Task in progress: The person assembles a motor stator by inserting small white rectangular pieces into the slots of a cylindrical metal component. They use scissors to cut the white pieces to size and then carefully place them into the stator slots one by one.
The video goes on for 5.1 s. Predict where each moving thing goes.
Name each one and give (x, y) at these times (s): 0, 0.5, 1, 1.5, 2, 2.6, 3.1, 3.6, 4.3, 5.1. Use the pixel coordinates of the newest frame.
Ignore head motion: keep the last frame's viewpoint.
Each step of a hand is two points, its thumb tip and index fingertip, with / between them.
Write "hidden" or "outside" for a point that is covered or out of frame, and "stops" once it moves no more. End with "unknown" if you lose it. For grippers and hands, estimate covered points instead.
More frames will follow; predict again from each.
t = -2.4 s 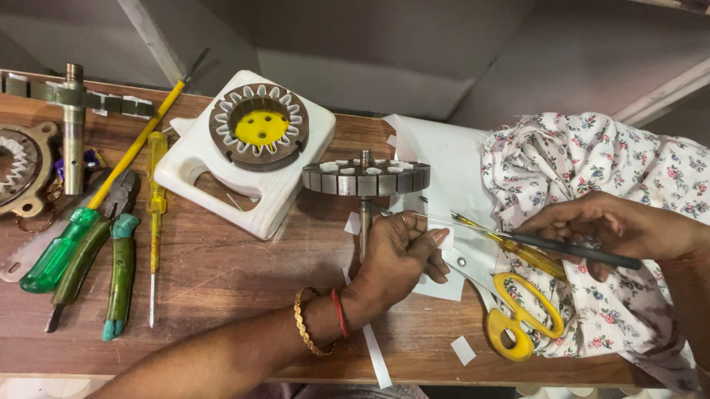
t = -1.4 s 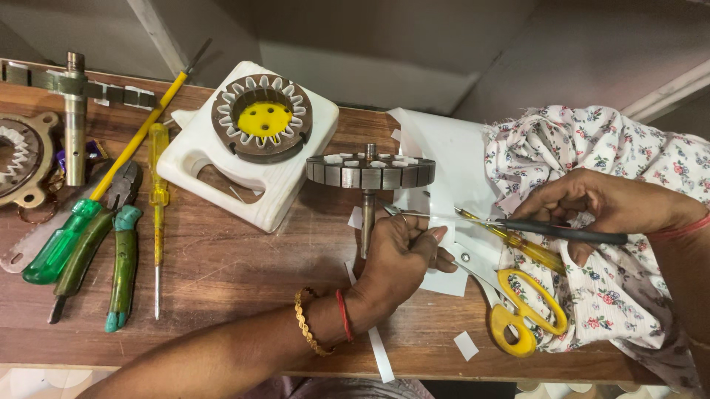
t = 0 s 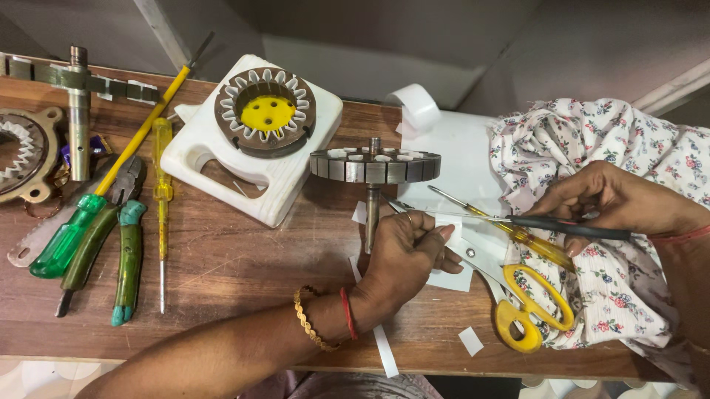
scissors with black and red handles: (521, 221) (553, 214) (586, 249) stops
small white paper piece: (448, 226) (470, 239) (485, 239) (471, 208) (472, 194) (474, 184) (476, 175) (467, 185) hidden hidden
left hand: (449, 229)/(450, 243) (465, 247)/(470, 242) (464, 247)/(479, 235) (439, 232)/(459, 189) (440, 238)/(468, 189) (432, 248)/(463, 202) (439, 237)/(475, 191) (443, 248)/(471, 192) (454, 236)/(457, 234) (385, 205)/(386, 153)
right hand: (571, 247)/(538, 219) (595, 245)/(574, 215) (511, 247)/(502, 236) (503, 217)/(498, 207) (477, 232)/(483, 214) (456, 226)/(468, 190) (469, 254)/(492, 178) (457, 243)/(468, 190) (458, 247)/(463, 233) (466, 188)/(472, 187)

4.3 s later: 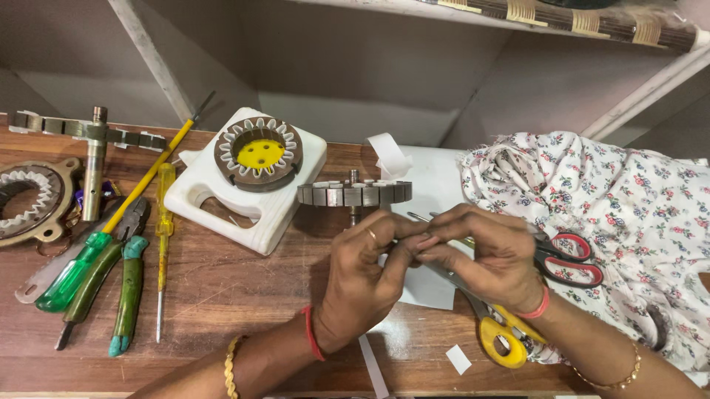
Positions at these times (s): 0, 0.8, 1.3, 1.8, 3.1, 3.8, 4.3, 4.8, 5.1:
slotted metal stator with shaft: (354, 194) (356, 192) (359, 187) (354, 179) (356, 186) stops
small white paper piece: hidden hidden hidden (387, 175) (383, 178) (372, 176) (374, 177) hidden hidden
left hand: (422, 240)/(424, 237) (365, 219)/(363, 175) (365, 200)/(353, 175) (361, 197)/(342, 176) (362, 202)/(343, 192) (358, 202)/(338, 193) (359, 203)/(335, 195) (357, 208)/(336, 193) (359, 209)/(342, 190)
right hand: (431, 252)/(434, 240) (436, 203)/(441, 202) (442, 176)/(450, 173) (392, 184)/(398, 186) (388, 186)/(394, 189) (382, 178)/(386, 180) (381, 176)/(388, 173) (377, 183)/(382, 182) (376, 187)/(384, 188)

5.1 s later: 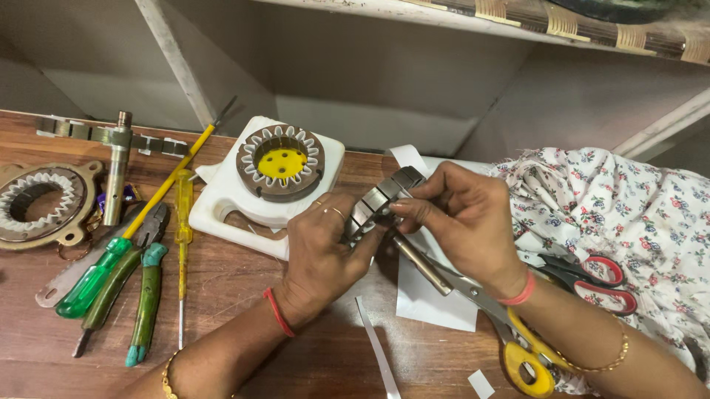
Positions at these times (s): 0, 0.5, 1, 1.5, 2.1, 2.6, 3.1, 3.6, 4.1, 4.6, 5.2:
slotted metal stator with shaft: (379, 203) (383, 213) (383, 214) (387, 219) (377, 223) stops
left hand: (383, 226)/(367, 206) (387, 233)/(369, 214) (389, 236)/(375, 215) (387, 240)/(377, 202) (388, 238)/(372, 186) (391, 236)/(376, 187) (388, 238)/(371, 186) (390, 236)/(372, 196) (385, 235)/(369, 195) (385, 232)/(371, 187) (390, 234)/(375, 188)
right hand: (403, 204)/(411, 205) (414, 239)/(399, 188) (405, 229)/(391, 187) (401, 236)/(400, 192) (400, 230)/(409, 217) (405, 206)/(418, 208) (399, 213)/(412, 215) (399, 212)/(413, 200) (394, 213)/(382, 186) (397, 214)/(386, 186) (403, 218)/(387, 186)

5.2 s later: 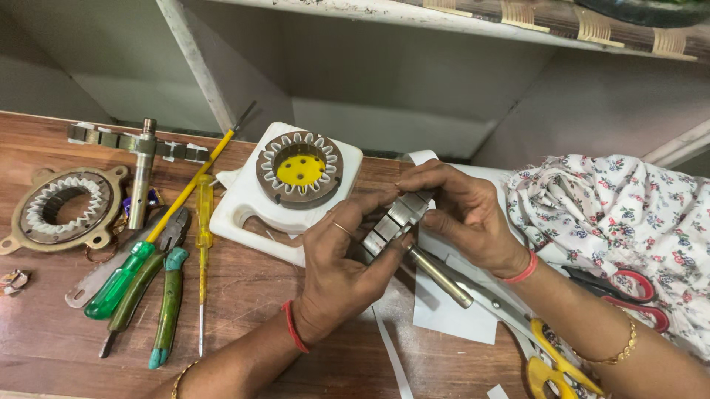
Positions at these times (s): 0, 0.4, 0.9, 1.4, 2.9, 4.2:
left hand: (409, 237)/(394, 191) (409, 232)/(392, 198) (412, 237)/(390, 192) (404, 233)/(397, 194) (389, 201)/(392, 206) (392, 210)/(397, 199)

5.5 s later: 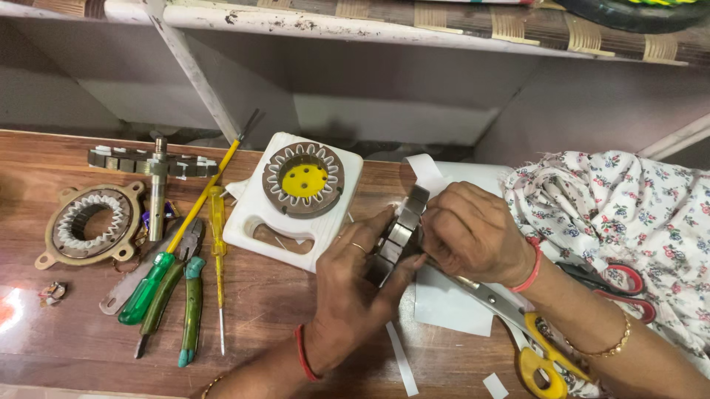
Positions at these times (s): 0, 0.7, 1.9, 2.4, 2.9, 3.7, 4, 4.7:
slotted metal stator with shaft: (398, 236) (387, 222) (360, 227) stops
small white paper piece: hidden (443, 213) (440, 209) (463, 225) (455, 230) (461, 229) (463, 229) (469, 241)
left hand: (413, 258)/(388, 208) (381, 240)/(362, 217) (340, 232)/(307, 223) (478, 232)/(479, 228) (454, 233)/(450, 237) (455, 228)/(458, 236) (459, 233)/(460, 233) (471, 252)/(468, 248)
right hand: (427, 222)/(438, 226) (451, 211)/(462, 217) (456, 209)/(459, 217) (486, 225)/(482, 224) (482, 221)/(471, 225) (475, 223)/(473, 228) (487, 211)/(474, 228) (486, 234)/(479, 243)

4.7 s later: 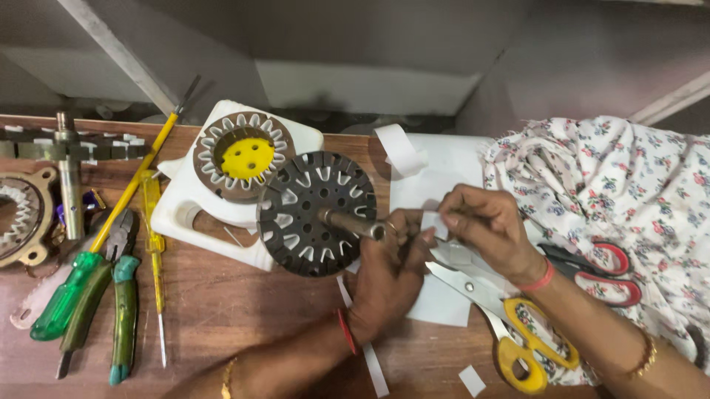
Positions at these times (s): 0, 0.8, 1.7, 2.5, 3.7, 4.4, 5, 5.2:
scissors with black and red handles: (560, 260) (560, 260) (560, 260) (560, 260) (558, 270) (562, 270) (569, 269) (570, 272)
small white paper piece: (434, 224) (416, 246) (409, 207) (427, 239) (423, 234) stops
left hand: (435, 235)/(432, 231) (408, 245)/(409, 248) (403, 199)/(404, 209) (422, 226)/(423, 236) (422, 238)/(417, 222) (424, 241)/(417, 224) stops
right hand: (451, 216)/(444, 225) (431, 253)/(436, 251) (423, 213)/(430, 209) (440, 246)/(443, 246) (511, 322)/(505, 287) (595, 316)/(574, 282) (606, 314)/(584, 269) (627, 349)/(612, 297)

